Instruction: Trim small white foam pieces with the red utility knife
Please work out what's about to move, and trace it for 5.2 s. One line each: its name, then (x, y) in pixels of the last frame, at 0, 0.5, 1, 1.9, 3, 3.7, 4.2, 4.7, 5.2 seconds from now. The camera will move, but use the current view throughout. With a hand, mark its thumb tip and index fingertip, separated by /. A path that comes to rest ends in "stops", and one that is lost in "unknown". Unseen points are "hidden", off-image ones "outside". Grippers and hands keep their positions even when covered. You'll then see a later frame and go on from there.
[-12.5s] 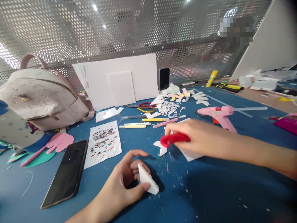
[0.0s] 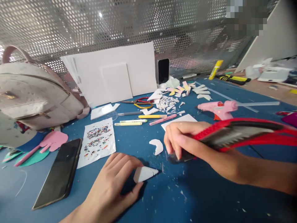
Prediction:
red utility knife: (227, 136) (183, 185) (169, 177) (168, 191) (157, 94) (158, 115) (152, 99) (161, 92) (154, 88)
white foam wedge: (145, 173) (147, 199) (144, 192) (155, 210) (140, 178) (141, 169) (140, 171) stops
white and green pen: (134, 121) (134, 121) (134, 121) (134, 121) (134, 121) (133, 121) (128, 125) stops
orange-yellow pen: (152, 116) (152, 116) (152, 116) (152, 116) (152, 116) (146, 117) (146, 121) stops
pink pen: (163, 120) (163, 120) (163, 120) (163, 120) (163, 120) (151, 123) (148, 125) stops
left hand: (139, 179)/(142, 171) (134, 196)/(146, 192) (130, 190)/(147, 184) (140, 209)/(158, 203) (133, 180)/(144, 171) (137, 171)/(144, 164) (135, 173)/(142, 165) stops
right hand: (167, 142)/(176, 157) (162, 208)/(176, 203) (158, 197)/(173, 192) outside/(181, 210) (159, 102)/(160, 97) (158, 119)/(158, 114) (147, 107)/(148, 105) (154, 91)/(156, 91) (147, 89)/(150, 88)

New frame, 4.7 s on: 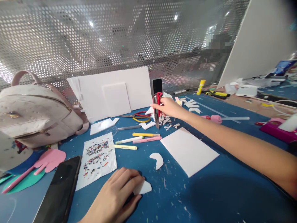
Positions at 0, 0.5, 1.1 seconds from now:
red utility knife: (157, 108) (151, 104) (151, 106)
right hand: (151, 107)/(153, 106) (145, 106)/(147, 104) (145, 105)/(147, 105)

